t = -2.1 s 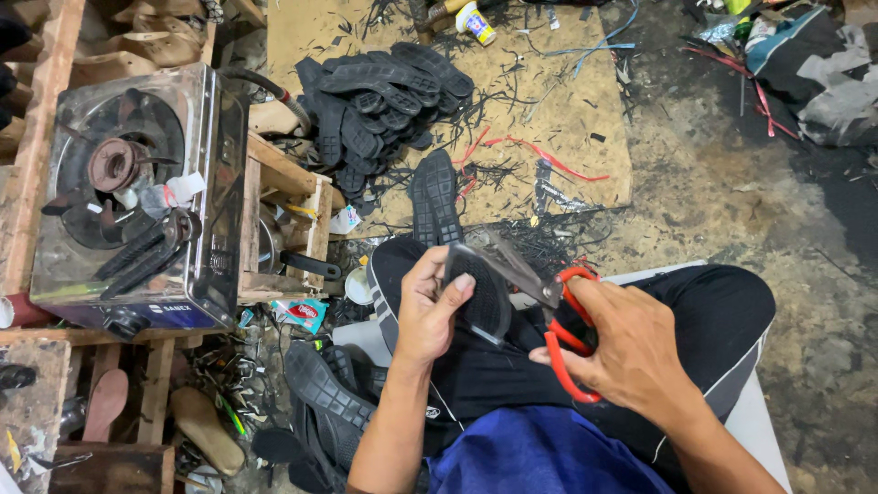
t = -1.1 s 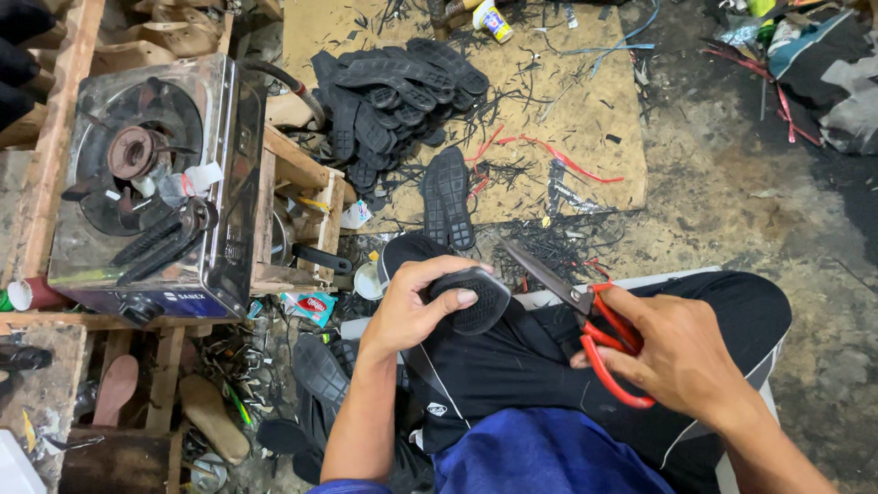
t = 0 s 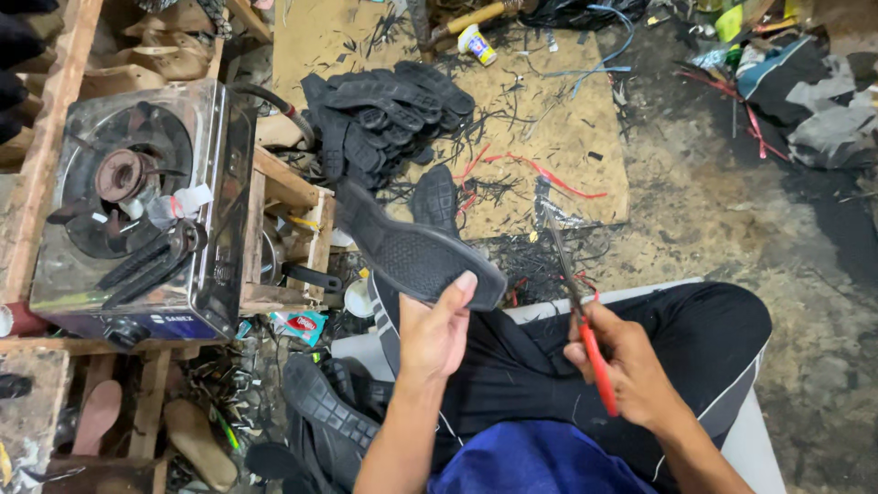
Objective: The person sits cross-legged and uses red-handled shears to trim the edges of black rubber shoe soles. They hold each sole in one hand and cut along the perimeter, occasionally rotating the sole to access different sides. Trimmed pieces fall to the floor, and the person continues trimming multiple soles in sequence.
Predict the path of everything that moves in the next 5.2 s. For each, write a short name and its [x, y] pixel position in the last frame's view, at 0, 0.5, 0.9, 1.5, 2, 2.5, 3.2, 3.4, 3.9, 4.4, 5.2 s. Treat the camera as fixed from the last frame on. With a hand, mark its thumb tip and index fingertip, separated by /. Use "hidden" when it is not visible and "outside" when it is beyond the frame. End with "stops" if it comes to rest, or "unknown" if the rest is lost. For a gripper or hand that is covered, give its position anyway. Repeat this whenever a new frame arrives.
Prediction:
red-handled shears: [578, 310] [529, 309] [526, 316] [523, 323] [526, 332] [524, 337] [523, 336] [519, 333] [524, 341] [517, 341] [517, 346]
black rubber shoe sole: [409, 252] [413, 271] [416, 274] [402, 253] [417, 259] [416, 259] [422, 260] [426, 262] [410, 258] stops
left hand: [467, 276]/[447, 242] [465, 288]/[457, 263] [461, 289]/[449, 261] [447, 284]/[425, 247] [444, 286]/[415, 238] [442, 293]/[417, 243] [448, 295]/[431, 247] [452, 297]/[436, 251] [438, 290]/[421, 255] [439, 293]/[417, 259] [441, 305]/[424, 265]
right hand: [561, 347]/[574, 344] [508, 366]/[552, 310] [505, 370]/[546, 308] [512, 381]/[547, 332] [515, 391]/[542, 334] [516, 393]/[536, 335] [516, 389]/[542, 358] [513, 392]/[540, 343] [516, 397]/[542, 336] [509, 399]/[537, 340] [512, 404]/[537, 353]

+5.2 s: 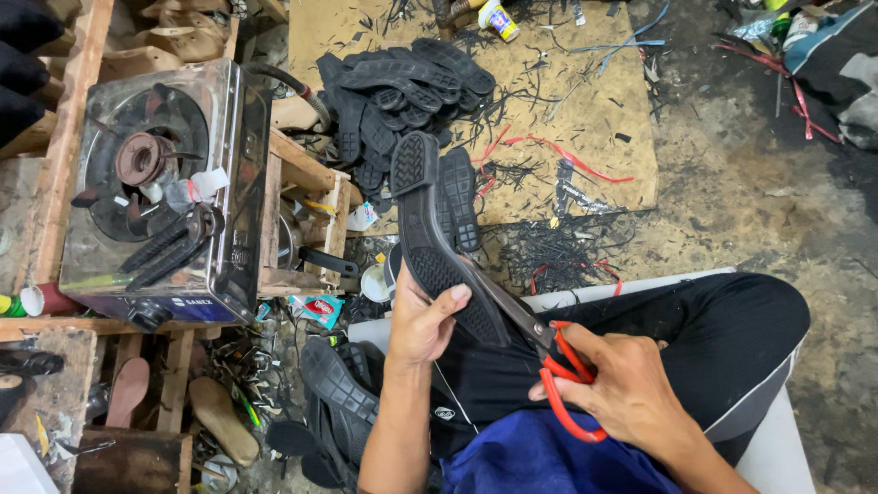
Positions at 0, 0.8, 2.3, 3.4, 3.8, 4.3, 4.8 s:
red-handled shears: [542, 333] [549, 343] [552, 314] [533, 309] [543, 312] [534, 303] [543, 321]
black rubber shoe sole: [431, 247] [451, 270] [492, 305] [496, 337] [474, 307] [478, 301] [449, 288]
left hand: [463, 290]/[445, 248] [461, 286]/[430, 230] [487, 303]/[471, 253] [470, 289]/[454, 260] [463, 287]/[450, 249] [471, 293]/[466, 261] [450, 291]/[439, 236]
right hand: [536, 394]/[564, 341] [547, 375]/[569, 370] [537, 338]/[550, 337] [533, 353]/[558, 308] [550, 353]/[580, 320] [531, 349]/[558, 299] [544, 365]/[573, 321]

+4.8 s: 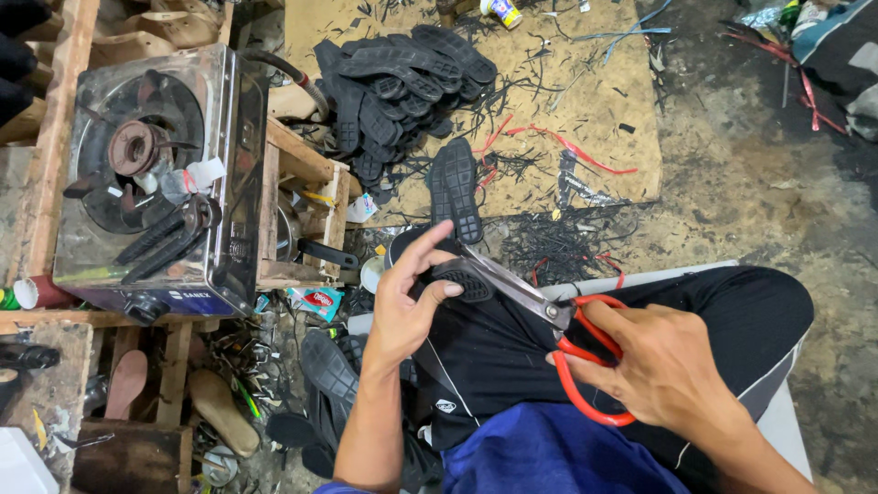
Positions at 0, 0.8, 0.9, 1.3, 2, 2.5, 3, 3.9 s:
red-handled shears: [556, 316] [592, 294] [591, 298] [562, 295] [544, 297] [554, 311] [532, 305] [559, 292]
black rubber shoe sole: [460, 281] [467, 191] [492, 248] [439, 241] [432, 237] [414, 214] [426, 224] [506, 349]
left hand: [460, 284]/[449, 228] [498, 288]/[493, 232] [498, 278]/[487, 225] [481, 263]/[466, 227] [470, 268]/[454, 225] [448, 258]/[424, 206] [465, 272]/[440, 215] [492, 280]/[499, 262]
right hand: [557, 360]/[587, 315] [582, 327]/[595, 315] [579, 329]/[588, 317] [547, 340]/[583, 290] [531, 347]/[575, 308] [546, 357]/[572, 307] [520, 354]/[557, 304] [522, 341]/[537, 316]

